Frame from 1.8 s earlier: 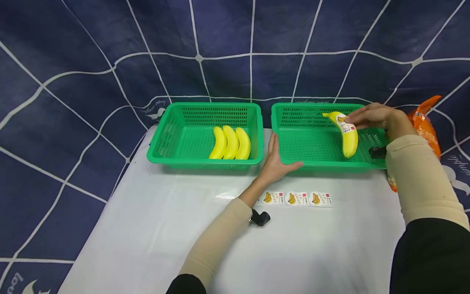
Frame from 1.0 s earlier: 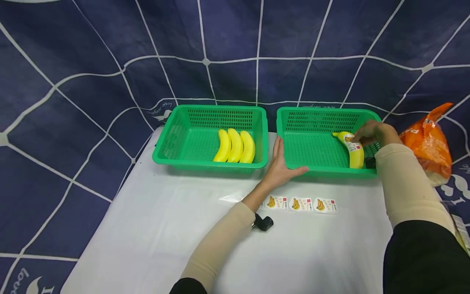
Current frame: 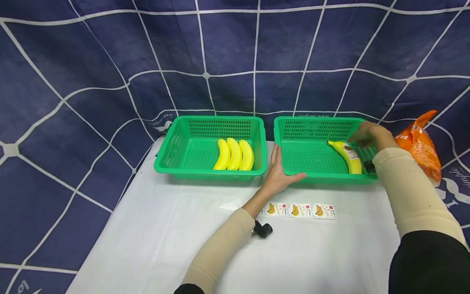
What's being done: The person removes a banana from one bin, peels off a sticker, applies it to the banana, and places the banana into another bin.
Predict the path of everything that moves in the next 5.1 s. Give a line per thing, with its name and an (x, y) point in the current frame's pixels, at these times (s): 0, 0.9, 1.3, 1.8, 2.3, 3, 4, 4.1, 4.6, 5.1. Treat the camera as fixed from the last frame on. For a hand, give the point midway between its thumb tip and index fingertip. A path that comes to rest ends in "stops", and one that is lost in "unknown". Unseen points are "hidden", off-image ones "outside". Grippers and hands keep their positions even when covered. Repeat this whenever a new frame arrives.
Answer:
left hand: (291, 159) (290, 162) (258, 168) (183, 155) (163, 159) unknown

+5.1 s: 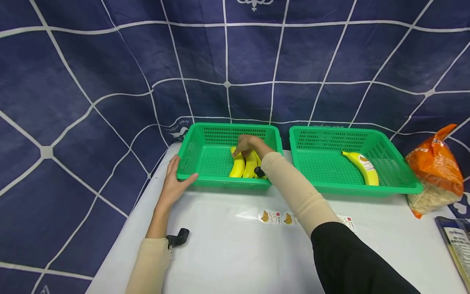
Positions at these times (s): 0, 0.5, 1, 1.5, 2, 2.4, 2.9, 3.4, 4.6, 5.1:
yellow banana: (239, 163) (236, 163) (234, 161) (234, 158) (236, 150) (245, 146) (264, 154) (286, 178) (297, 259) (299, 266)
right hand: (233, 155) (232, 153) (231, 153) (231, 149) (234, 138) (243, 134) (260, 138) (281, 163) (290, 242) (292, 252)

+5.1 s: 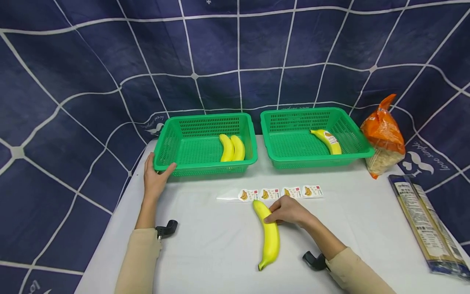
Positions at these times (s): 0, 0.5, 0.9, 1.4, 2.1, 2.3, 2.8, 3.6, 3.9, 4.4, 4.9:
left hand: (157, 158) (156, 158) (155, 158) (169, 170) (233, 205) (235, 208) (235, 212) stops
right hand: (265, 223) (263, 220) (264, 220) (264, 219) (263, 218) (263, 218) (262, 217) (241, 196) (236, 199) stops

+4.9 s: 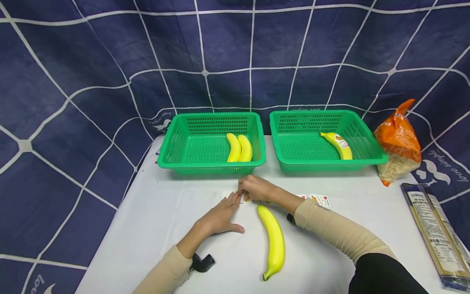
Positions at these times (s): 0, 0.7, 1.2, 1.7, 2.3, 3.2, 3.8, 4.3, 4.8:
white sticker with banana picture: (250, 198) (250, 199) (252, 197) (258, 195) (266, 191) (278, 203) (278, 218) stops
right hand: (240, 198) (240, 199) (243, 195) (253, 190) (267, 184) (275, 193) (274, 208) stops

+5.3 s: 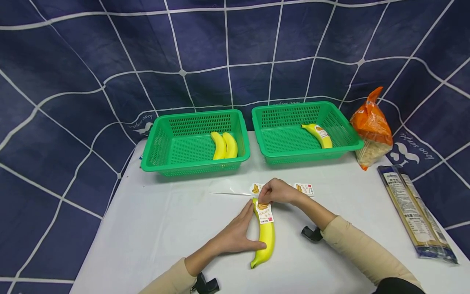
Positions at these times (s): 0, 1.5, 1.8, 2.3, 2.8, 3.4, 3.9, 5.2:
right hand: (259, 204) (263, 210) (265, 213) (265, 208) (267, 212) (268, 216) (264, 219) (262, 212)

